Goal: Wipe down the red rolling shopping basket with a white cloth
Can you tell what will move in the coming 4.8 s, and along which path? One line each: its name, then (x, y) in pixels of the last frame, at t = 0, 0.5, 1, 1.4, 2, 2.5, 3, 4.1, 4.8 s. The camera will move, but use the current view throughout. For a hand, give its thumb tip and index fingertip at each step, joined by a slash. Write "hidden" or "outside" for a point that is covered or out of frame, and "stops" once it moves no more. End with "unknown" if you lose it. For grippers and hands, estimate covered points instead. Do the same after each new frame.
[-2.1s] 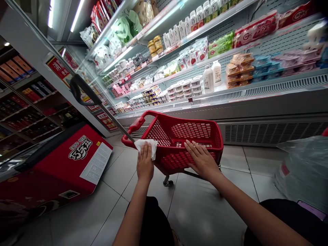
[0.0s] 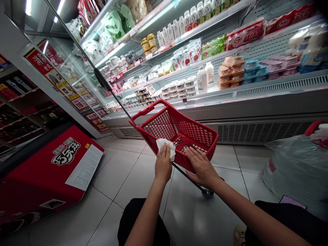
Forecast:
red rolling shopping basket: (177, 137) (176, 135) (172, 138) (168, 141) (173, 147) (179, 143) (181, 141) (179, 143) (176, 147)
white cloth: (166, 148) (173, 153) (172, 163) (167, 167) (167, 175) (155, 165) (154, 162) (157, 165) (160, 172)
left hand: (170, 160)/(171, 145) (175, 166)/(177, 150) (171, 174)/(173, 157) (166, 181)/(170, 163) (171, 186)/(169, 169) (160, 177)/(157, 161) (158, 172)/(159, 159) (163, 174)/(162, 160) (160, 177)/(164, 169)
right hand: (188, 169)/(184, 150) (193, 165)/(194, 144) (185, 177)/(181, 155) (189, 168)/(183, 155) (182, 180)/(174, 161) (183, 183)/(173, 164) (183, 184)/(173, 164) (184, 179)/(176, 159) (178, 167)/(173, 151)

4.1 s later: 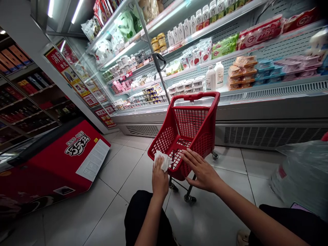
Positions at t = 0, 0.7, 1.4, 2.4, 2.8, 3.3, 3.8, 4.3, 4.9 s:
red rolling shopping basket: (184, 140) (181, 144) (182, 144) (178, 144) (179, 144) (179, 143) (184, 142) (186, 141) (179, 143)
white cloth: (162, 161) (165, 166) (160, 166) (152, 166) (168, 161) (157, 164) (184, 146) (194, 146) (195, 144)
left hand: (167, 169)/(167, 156) (165, 171)/(169, 164) (162, 171)/(165, 166) (154, 174)/(153, 160) (170, 168)/(170, 153) (162, 170)/(161, 155) (184, 161)/(181, 142) (181, 163)/(169, 147) (183, 164)/(177, 149)
right hand: (188, 175)/(181, 155) (182, 163)/(179, 148) (182, 165)/(180, 148) (177, 162)/(173, 146) (179, 161)/(174, 147) (178, 163)/(172, 148) (178, 159)/(163, 151) (188, 159)/(175, 154) (204, 153)/(189, 145)

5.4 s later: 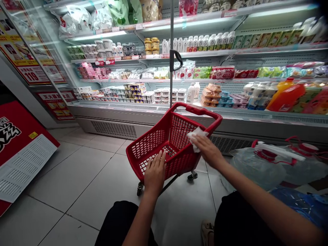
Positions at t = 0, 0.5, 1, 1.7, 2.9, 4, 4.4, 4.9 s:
red rolling shopping basket: (169, 146) (170, 147) (170, 146) (164, 145) (158, 146) (159, 150) (159, 152) (157, 151)
white cloth: (197, 137) (197, 139) (204, 133) (192, 136) (193, 130) (209, 122) (196, 131) (207, 129)
left hand: (163, 165)/(166, 152) (161, 166)/(168, 154) (161, 166)/(166, 153) (160, 166)/(163, 152) (149, 164)/(152, 159) (182, 159)/(181, 143) (180, 163)/(180, 146) (169, 157)/(170, 144)
right hand: (203, 147)/(192, 137) (201, 150)/(190, 140) (209, 143)/(197, 134) (196, 147)/(184, 138) (197, 139)/(185, 131) (213, 132)/(201, 125) (204, 139)/(191, 134) (211, 139)/(198, 132)

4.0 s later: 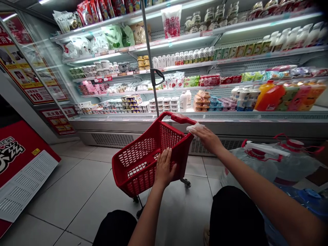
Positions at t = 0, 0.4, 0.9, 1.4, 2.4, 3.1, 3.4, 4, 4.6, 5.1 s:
red rolling shopping basket: (153, 157) (153, 159) (150, 158) (149, 152) (148, 149) (150, 149) (150, 147) (147, 149) (145, 149) (143, 147)
white cloth: (196, 128) (185, 137) (193, 135) (182, 143) (176, 140) (172, 135) (180, 127) (175, 129) (177, 135) (179, 126)
left hand: (174, 164)/(172, 149) (173, 168)/(171, 151) (162, 163)/(161, 151) (178, 156)/(172, 142) (166, 160)/(168, 151) (172, 156)/(167, 144) (169, 155)/(169, 147) (167, 156)/(167, 148) stops
right hand: (201, 137)/(189, 131) (192, 144)/(180, 140) (197, 143)/(185, 138) (195, 147)/(181, 143) (191, 148)/(177, 143) (185, 144)/(172, 141) (188, 134)/(176, 128) (185, 141)/(173, 133) (178, 153)/(175, 138) (179, 142)/(178, 128)

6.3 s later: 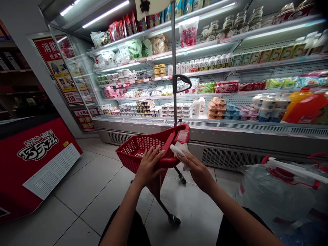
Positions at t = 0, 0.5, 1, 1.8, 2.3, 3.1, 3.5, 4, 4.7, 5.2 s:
red rolling shopping basket: (151, 154) (151, 155) (156, 161) (160, 161) (159, 161) (164, 160) (165, 160) (166, 156) (167, 154) (167, 152)
white cloth: (180, 152) (181, 151) (180, 152) (206, 138) (206, 137) (182, 151) (191, 145) (191, 146) (174, 160) (178, 154)
left hand: (165, 169)/(164, 151) (169, 165)/(167, 149) (168, 170)/(172, 155) (176, 171)/(176, 153) (175, 169)/(176, 151) (173, 174)/(175, 156) (169, 180)/(172, 162) (162, 181)/(168, 167) (158, 180)/(166, 166) (160, 181)/(165, 169)
right hand: (192, 165)/(179, 156) (187, 169)/(177, 159) (185, 165)/(177, 156) (209, 154)/(199, 142) (210, 149)/(199, 138) (189, 159)/(179, 152) (193, 157)/(183, 149) (195, 159)/(184, 149) (181, 171)/(170, 161) (184, 166)/(173, 158)

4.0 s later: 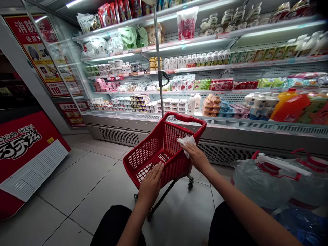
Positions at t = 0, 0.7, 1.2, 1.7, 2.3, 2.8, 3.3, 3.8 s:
red rolling shopping basket: (161, 154) (163, 151) (163, 150) (161, 149) (162, 147) (165, 147) (170, 145) (170, 145)
white cloth: (187, 143) (170, 157) (174, 151) (174, 151) (175, 158) (183, 167) (182, 168) (180, 168)
left hand: (157, 179)/(164, 164) (153, 178)/(161, 164) (155, 179)/(160, 166) (161, 178)/(161, 165) (157, 175)/(159, 161) (160, 175)/(162, 163) (168, 177)/(172, 165) (166, 178)/(169, 163)
right hand: (191, 156)/(180, 146) (177, 168)/(166, 159) (180, 163)/(168, 155) (180, 162)/(169, 155) (182, 171)/(170, 161) (191, 182)/(180, 169) (188, 181)/(178, 167) (186, 182)/(176, 169)

